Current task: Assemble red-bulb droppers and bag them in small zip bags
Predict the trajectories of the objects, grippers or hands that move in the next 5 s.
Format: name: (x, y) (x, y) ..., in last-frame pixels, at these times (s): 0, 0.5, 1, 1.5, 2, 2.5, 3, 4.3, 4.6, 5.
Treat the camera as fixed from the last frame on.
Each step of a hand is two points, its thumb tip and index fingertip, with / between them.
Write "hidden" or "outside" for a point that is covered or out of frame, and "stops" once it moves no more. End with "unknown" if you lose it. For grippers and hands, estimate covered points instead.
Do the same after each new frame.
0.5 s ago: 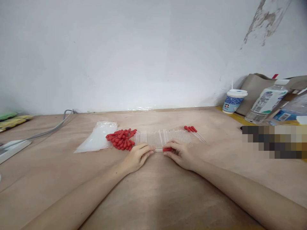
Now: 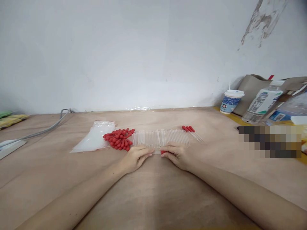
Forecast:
red rubber bulb: (165, 152) (164, 154) (165, 148) (166, 150) (164, 149) (165, 150) (164, 152) (191, 127) stops
left hand: (151, 154)/(156, 152) (151, 155)/(157, 153) (149, 151)/(153, 147) (151, 152)/(155, 151) (151, 150)/(150, 155) (151, 150)/(151, 156) (153, 152)/(154, 155) (150, 150)/(153, 151) stops
right hand: (164, 154)/(159, 154) (164, 156)/(159, 155) (165, 150)/(161, 149) (164, 150)/(162, 152) (162, 153)/(160, 151) (165, 152)/(160, 152) (162, 155)/(158, 154) (184, 129)/(194, 121) (184, 131)/(193, 125) (186, 129)/(193, 127)

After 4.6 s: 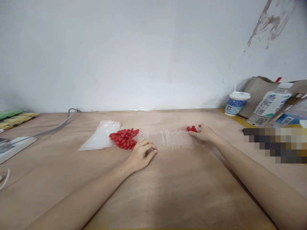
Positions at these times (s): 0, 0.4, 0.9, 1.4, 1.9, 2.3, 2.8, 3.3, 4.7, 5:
red rubber bulb: hidden hidden hidden hidden hidden hidden (153, 144) (154, 145) (154, 152) (153, 151)
clear glass dropper tube: hidden hidden hidden hidden hidden (168, 141) (165, 145) (163, 146) (163, 152) (163, 150)
left hand: (156, 150)/(158, 151) (156, 151)/(158, 152) (152, 146)/(150, 147) (138, 135)/(137, 136) (139, 143)/(136, 142) (140, 130)/(139, 132) (154, 148)/(151, 148) (155, 148)/(157, 144) (159, 154)/(159, 153) (158, 153)/(158, 152)
right hand: (189, 132)/(197, 126) (190, 130)/(197, 128) (189, 138)/(192, 140) (188, 138)/(192, 139) (179, 134)/(181, 136) (174, 145)/(169, 144) (172, 147)/(169, 148) (169, 149)/(166, 150) (168, 152)/(164, 153) (171, 151)/(168, 152)

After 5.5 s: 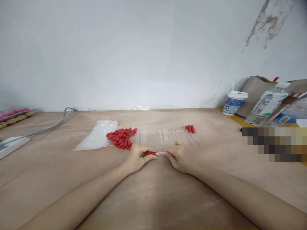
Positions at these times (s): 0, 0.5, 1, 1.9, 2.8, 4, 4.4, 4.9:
red rubber bulb: (151, 153) (151, 153) (173, 127) (190, 125) stops
clear glass dropper tube: (161, 153) (160, 152) (180, 133) hidden hidden hidden hidden hidden
clear glass dropper tube: hidden hidden hidden hidden (168, 141) (165, 146) (162, 148) (162, 151)
left hand: (157, 156)/(157, 153) (157, 154)/(157, 152) (153, 150)/(156, 141) (154, 152)/(157, 150) (135, 132)/(134, 133) (154, 148)/(156, 143) (155, 150)/(157, 150) (157, 153)/(159, 153)
right hand: (165, 153)/(166, 158) (163, 150)/(164, 159) (181, 136)/(184, 142) (189, 135)/(192, 137) (172, 143)/(171, 144) (171, 148)/(167, 147) (168, 150)/(165, 151) (169, 151)/(164, 152)

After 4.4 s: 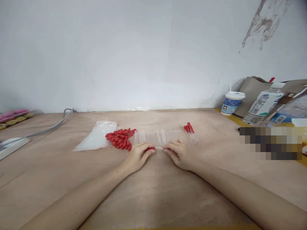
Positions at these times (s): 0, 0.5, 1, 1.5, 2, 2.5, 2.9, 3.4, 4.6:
red rubber bulb: (152, 148) (152, 152) (150, 148) (151, 152) (151, 152) (181, 124) (181, 129) stops
clear glass dropper tube: (160, 148) (160, 151) (161, 148) (160, 152) (159, 152) (186, 130) (185, 135) hidden hidden
left hand: (154, 150)/(156, 150) (156, 153)/(158, 153) (155, 151)/(155, 148) (156, 155)/(158, 153) (155, 154)/(158, 152) (151, 149)/(153, 140) (151, 149)/(154, 143) (151, 149)/(153, 143) (128, 132)/(126, 134)
right hand: (166, 150)/(163, 151) (167, 150)/(163, 152) (168, 149)/(165, 150) (165, 152)/(163, 155) (162, 152)/(164, 159) (183, 129)/(188, 136) (184, 132)/(188, 136) (191, 137)/(191, 136) (171, 141)/(170, 142)

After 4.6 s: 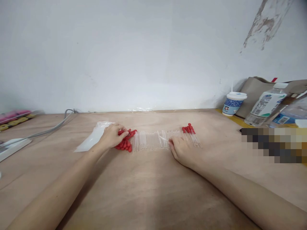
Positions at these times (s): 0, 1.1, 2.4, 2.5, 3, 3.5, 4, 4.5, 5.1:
red rubber bulb: hidden (154, 143) (153, 152) (153, 152) (151, 150) (152, 152) (151, 151) (181, 124) (184, 129)
clear glass dropper tube: (166, 139) (165, 142) (161, 151) (162, 151) (161, 149) (161, 151) (160, 151) (186, 131) hidden
left hand: (128, 132)/(126, 134) (153, 146)/(154, 143) (157, 153)/(159, 156) (157, 153)/(159, 154) (154, 152)/(157, 149) (156, 154)/(158, 151) (156, 154)/(158, 151) (151, 152)/(155, 144) (151, 152)/(155, 149)
right hand: (172, 142)/(170, 143) (171, 144)/(168, 145) (167, 150)/(166, 153) (167, 150)/(166, 152) (168, 150)/(166, 151) (167, 152)/(165, 154) (164, 151)/(164, 154) (185, 130)/(187, 136) (186, 133)/(188, 137)

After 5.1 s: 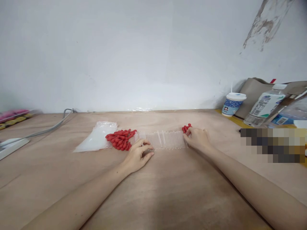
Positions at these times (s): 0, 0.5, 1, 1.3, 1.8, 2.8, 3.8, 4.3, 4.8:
red rubber bulb: hidden hidden hidden (127, 142) (151, 145) (150, 146) (152, 154) (153, 155) (166, 129)
clear glass dropper tube: hidden hidden hidden (169, 137) (162, 144) (160, 148) (162, 153) (162, 155) (173, 136)
left hand: (151, 152)/(155, 150) (147, 147)/(147, 144) (130, 155)/(131, 145) (133, 146)/(130, 146) (150, 147)/(149, 143) (153, 149)/(148, 147) (156, 157)/(157, 154) (157, 158)/(160, 154) (152, 151)/(153, 143)
right hand: (186, 134)/(188, 137) (187, 138)/(188, 142) (178, 137)/(181, 139) (173, 140)/(176, 144) (170, 146)/(166, 145) (166, 153)/(163, 151) (168, 153)/(165, 155) (166, 153)/(167, 159) (176, 137)/(177, 141)

